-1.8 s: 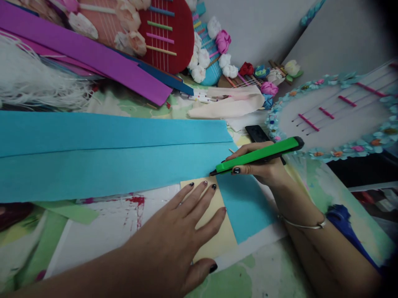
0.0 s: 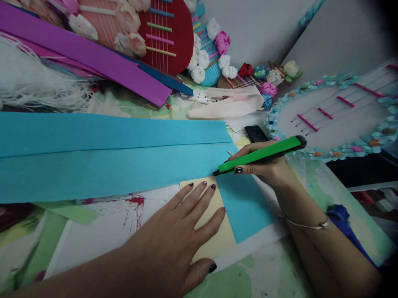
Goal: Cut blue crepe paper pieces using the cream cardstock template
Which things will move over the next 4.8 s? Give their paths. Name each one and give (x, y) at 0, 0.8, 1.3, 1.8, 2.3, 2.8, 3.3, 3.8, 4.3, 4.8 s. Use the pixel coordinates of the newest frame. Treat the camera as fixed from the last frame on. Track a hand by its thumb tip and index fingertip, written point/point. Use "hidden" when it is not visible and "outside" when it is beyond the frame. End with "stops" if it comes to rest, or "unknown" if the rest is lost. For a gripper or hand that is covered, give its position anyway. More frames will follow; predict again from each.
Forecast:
green utility knife: (261, 155) (262, 155) (261, 154) (247, 148) (253, 142) (255, 142) (258, 141) (348, 193) (270, 184) (283, 189)
cream cardstock template: (211, 223) (211, 223) (211, 223) (211, 223) (179, 238) (126, 224) stops
left hand: (211, 256)/(227, 212) (206, 257)/(226, 213) (206, 258)/(227, 213) (215, 264)/(224, 219) (177, 285)/(223, 244) (193, 261)/(204, 238) (230, 255)/(225, 236) (224, 251)/(230, 239) (217, 245)/(234, 240) (218, 257)/(234, 245)
right hand: (234, 171)/(234, 161) (235, 170)/(236, 160) (236, 170)/(236, 160) (234, 146)/(234, 146) (247, 136)/(241, 138) (251, 134)/(241, 133) (256, 131)/(242, 126) (318, 179)/(291, 167) (268, 191)/(260, 183) (259, 200)/(267, 181)

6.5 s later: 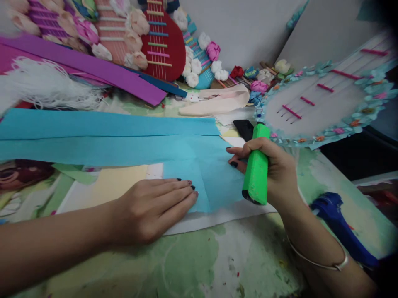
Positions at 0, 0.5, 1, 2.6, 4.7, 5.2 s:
green utility knife: (257, 166) (260, 165) (262, 168) (247, 129) (237, 165) (226, 180)
long light blue crepe paper sheet: (123, 141) (121, 141) (121, 140) (78, 137) (107, 141) (124, 135)
left hand: (179, 209)/(196, 201) (165, 202)/(190, 196) (167, 205)/(190, 197) (178, 205)/(187, 203) unknown
right hand: (235, 163)/(243, 159) (236, 161)/(246, 158) (237, 165)/(243, 160) (236, 133)/(237, 127) (220, 164)/(223, 160) (213, 185)/(213, 178)

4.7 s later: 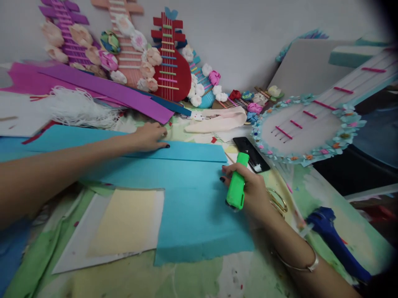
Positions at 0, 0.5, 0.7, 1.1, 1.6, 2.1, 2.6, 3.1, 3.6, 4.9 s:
green utility knife: (238, 181) (229, 194) (227, 195) (234, 192) (229, 195) (226, 192) (226, 191) (229, 190) (231, 183) (232, 184)
long light blue crepe paper sheet: (134, 162) (141, 154) (144, 150) (142, 153) (142, 153) (142, 153) (142, 153) (146, 153) stops
right hand: (222, 180)/(225, 176) (217, 199)/(217, 193) (218, 201)/(213, 194) (220, 205)/(219, 192) (218, 210)/(214, 194) (213, 206)/(214, 191) (213, 206)/(213, 191) (215, 201)/(215, 187) (218, 190)/(220, 181) (220, 191)/(220, 181)

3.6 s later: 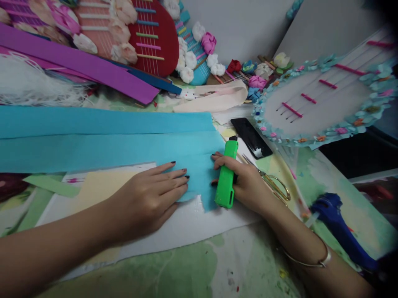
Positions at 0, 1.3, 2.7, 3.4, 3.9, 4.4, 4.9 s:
green utility knife: (228, 173) (228, 173) (227, 185) (223, 179) (225, 178) (226, 177) (238, 166)
left hand: (179, 199)/(190, 191) (168, 194)/(192, 189) (166, 182)/(196, 176) (164, 179)/(185, 176) (158, 178)/(181, 177) (158, 179)/(180, 176) unknown
right hand: (213, 181)/(214, 171) (215, 182)/(215, 170) (214, 192)/(206, 181) (219, 190)/(207, 177) (222, 189)/(208, 175) (221, 187)/(210, 176) (235, 185)/(221, 157)

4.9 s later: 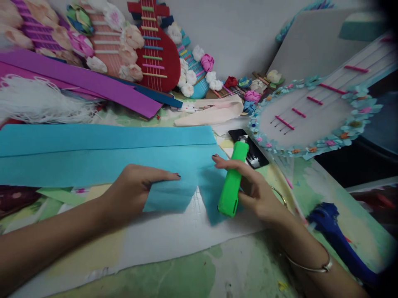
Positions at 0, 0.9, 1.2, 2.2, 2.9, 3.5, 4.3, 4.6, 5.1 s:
green utility knife: (234, 177) (231, 171) (224, 174) (232, 165) (244, 158) (250, 162) (244, 173) (236, 167) (235, 167)
long light blue crepe paper sheet: (117, 152) (110, 149) stops
right hand: (232, 195)/(218, 169) (233, 186)/(240, 139) (225, 189)/(223, 156) (232, 179)/(230, 175) (246, 157)/(240, 171) (250, 151)/(245, 174) (229, 172)/(232, 161) (242, 177)/(240, 169) (248, 174)/(240, 167)

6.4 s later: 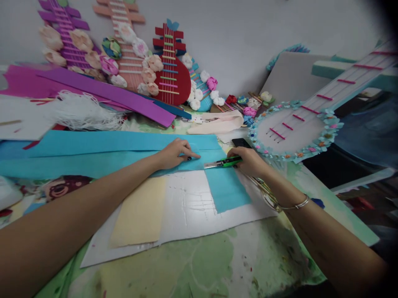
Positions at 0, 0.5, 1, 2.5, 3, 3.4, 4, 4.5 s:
green utility knife: (228, 162) (232, 169) (234, 172) (231, 171) (233, 173) (228, 170) (230, 172) (224, 171)
right hand: (241, 164)/(228, 160) (244, 172)/(227, 163) (251, 175)/(230, 166) (243, 176)/(224, 165) (248, 178)/(226, 168) (238, 171)/(221, 164) (244, 176)/(224, 166) (236, 172)/(217, 164)

